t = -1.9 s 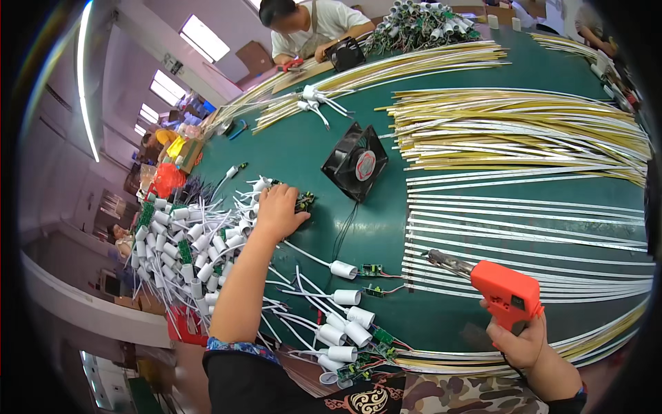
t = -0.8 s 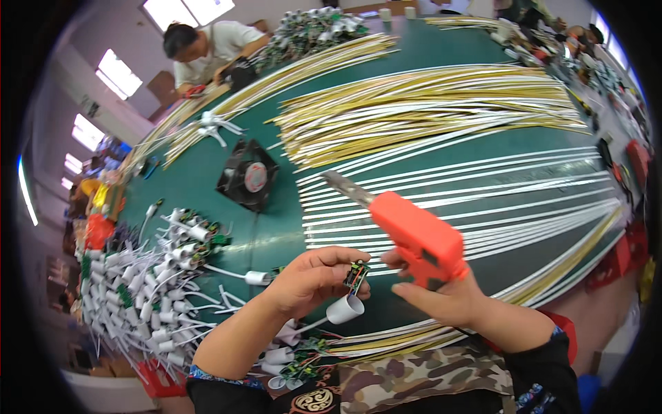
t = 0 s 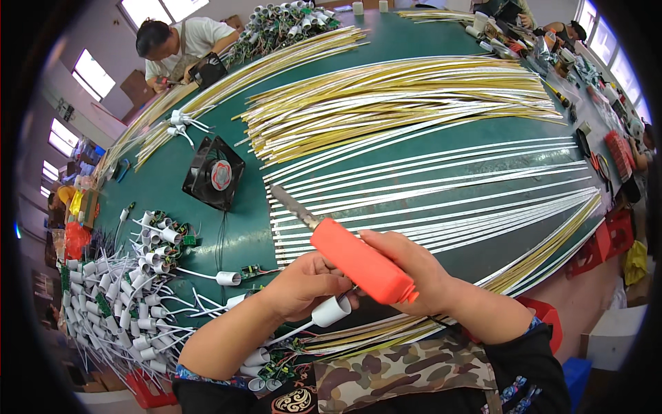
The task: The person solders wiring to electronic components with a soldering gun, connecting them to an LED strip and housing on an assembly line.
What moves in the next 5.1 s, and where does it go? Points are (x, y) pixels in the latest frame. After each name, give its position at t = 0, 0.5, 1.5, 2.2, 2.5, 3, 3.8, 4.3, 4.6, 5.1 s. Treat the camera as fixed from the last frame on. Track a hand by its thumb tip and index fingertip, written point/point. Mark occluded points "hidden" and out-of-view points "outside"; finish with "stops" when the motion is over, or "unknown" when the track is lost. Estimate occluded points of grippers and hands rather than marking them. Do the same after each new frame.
orange soldering gun: (360, 262) (397, 206) (402, 204) (396, 208) (396, 207) (432, 208) (368, 256) (351, 276) (352, 277) (345, 282)
white lamp socket with circuit board: (332, 309) (345, 315) (346, 310) (345, 307) (347, 307) hidden hidden hidden hidden hidden
left hand: (347, 281)/(364, 267) (358, 293)/(369, 268) (361, 265)/(362, 267) (357, 265)/(354, 265) (363, 263)/(359, 262) (180, 266)/(175, 257) (274, 265)/(266, 265) stops
right hand: (369, 294)/(363, 228) (378, 273)/(376, 253) (379, 258)/(381, 237) (374, 265)/(374, 243) (375, 261)/(379, 242) (399, 268)/(398, 238) (370, 298)/(359, 269) (359, 310)/(350, 288) (361, 311)/(347, 279) (359, 312)/(341, 279)

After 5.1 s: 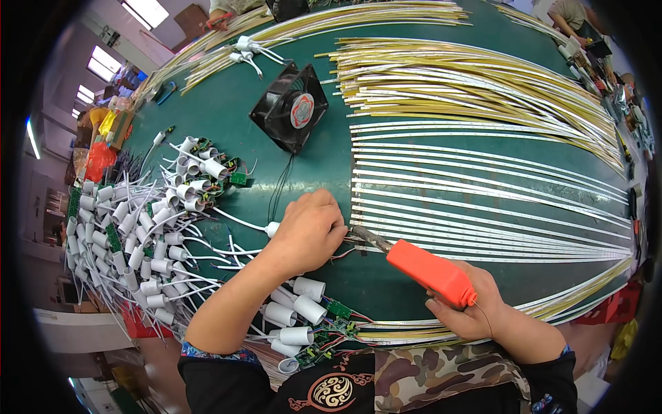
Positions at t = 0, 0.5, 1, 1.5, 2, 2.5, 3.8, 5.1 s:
orange soldering gun: (429, 271) (436, 267) (438, 268) (447, 266) (450, 264) (454, 262) (436, 262) (447, 259)
right hand: (432, 307)/(428, 268) (437, 305)/(433, 264) (435, 305)/(431, 265) (441, 305)/(441, 263) (444, 306)/(445, 263) (446, 305)/(448, 263) (433, 302)/(433, 263) (440, 302)/(444, 260)

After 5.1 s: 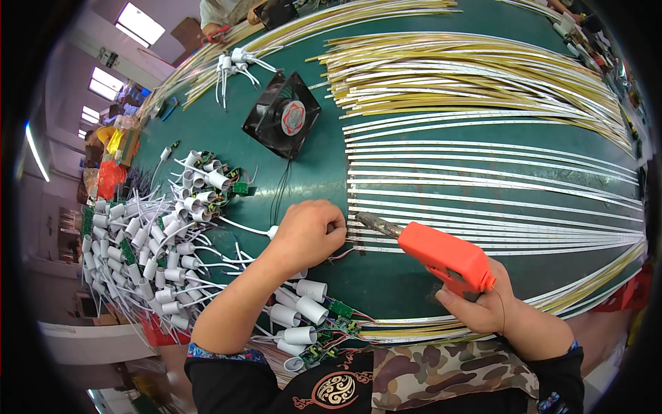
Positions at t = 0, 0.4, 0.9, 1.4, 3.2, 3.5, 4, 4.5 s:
orange soldering gun: (445, 256) (451, 256) (452, 253) (450, 253) (435, 264) (445, 258) (432, 264) (448, 257)
left hand: (339, 232)/(334, 229) (326, 239)/(335, 228) (338, 251)/(337, 244) (341, 247)/(335, 242) (338, 235)/(332, 232) stops

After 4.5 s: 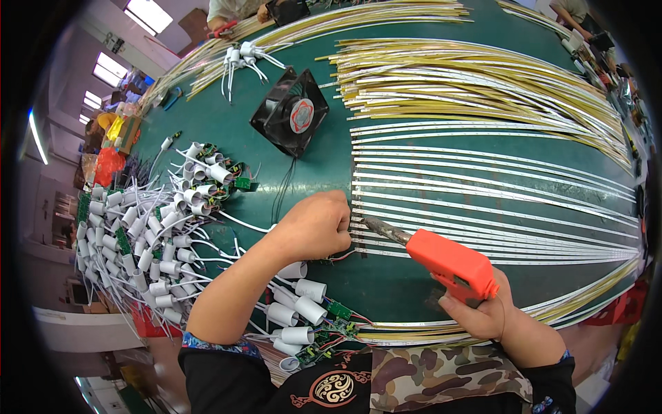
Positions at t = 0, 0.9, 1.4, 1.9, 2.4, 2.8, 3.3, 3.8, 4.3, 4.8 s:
orange soldering gun: (449, 263) (465, 254) (467, 254) (477, 250) (485, 245) (493, 209) (470, 222) (466, 218) (502, 206) (491, 220)
white lamp socket with circuit board: (219, 174) (219, 174) (243, 185) (259, 189) (263, 184) (384, 285) (439, 289) (446, 281) (420, 287) (414, 299)
right hand: (441, 304)/(444, 267) (460, 300)/(454, 261) (462, 300)/(457, 258) (464, 293)/(462, 260) (470, 288)/(471, 255) (464, 261)/(464, 223) (450, 276)/(467, 216) (456, 271)/(463, 222) (474, 257)/(483, 229) (467, 270)/(477, 231)

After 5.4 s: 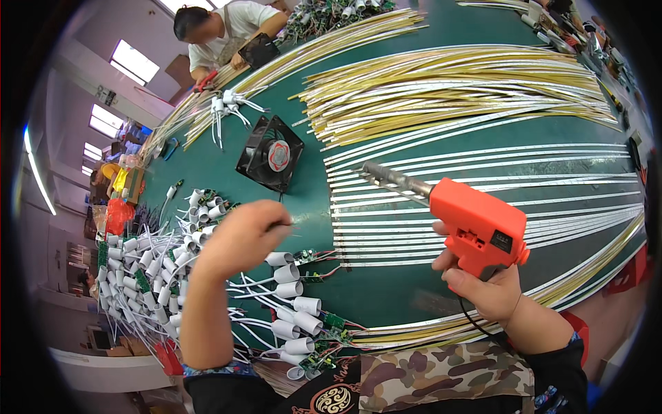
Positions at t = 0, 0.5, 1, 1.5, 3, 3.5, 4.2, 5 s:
orange soldering gun: (477, 223) (449, 233) (407, 263) (403, 266) (410, 261) (405, 261) (421, 256) (423, 254)
left hand: (284, 231)/(281, 225) (329, 248)/(322, 249) (333, 249)/(325, 248) (330, 247)/(326, 249) (328, 246)/(325, 247) (329, 245)/(325, 247) (329, 246)/(325, 247) (327, 259)/(326, 254)
right hand: (453, 272)/(449, 238) (445, 281)/(435, 240) (408, 299)/(406, 270) (407, 300)/(401, 264) (408, 296)/(407, 260) (407, 297)/(406, 261) (417, 296)/(416, 260) (419, 294)/(419, 258)

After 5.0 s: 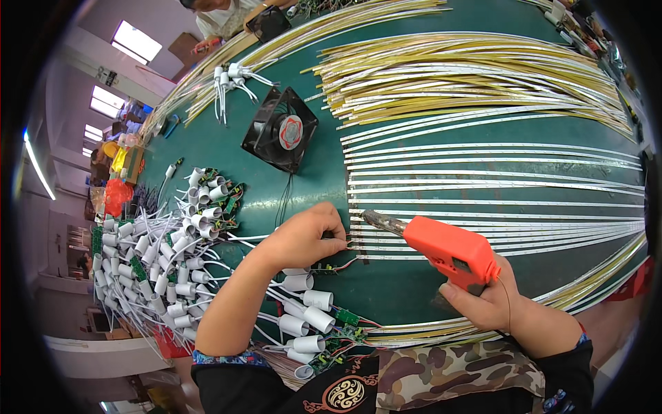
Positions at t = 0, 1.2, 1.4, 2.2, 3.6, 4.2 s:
orange soldering gun: (450, 252) (439, 256) (440, 255) (436, 257) (443, 258) (462, 248)
left hand: (340, 248)/(339, 243) (342, 240)/(338, 235) (340, 246)/(338, 241) (344, 236)/(339, 233) (343, 233)/(338, 231) (346, 237)/(342, 228)
right hand: (443, 294)/(446, 256) (433, 296)/(435, 257) (435, 298)/(437, 259) (432, 297)/(435, 257) (437, 297)/(439, 262) (461, 290)/(451, 252)

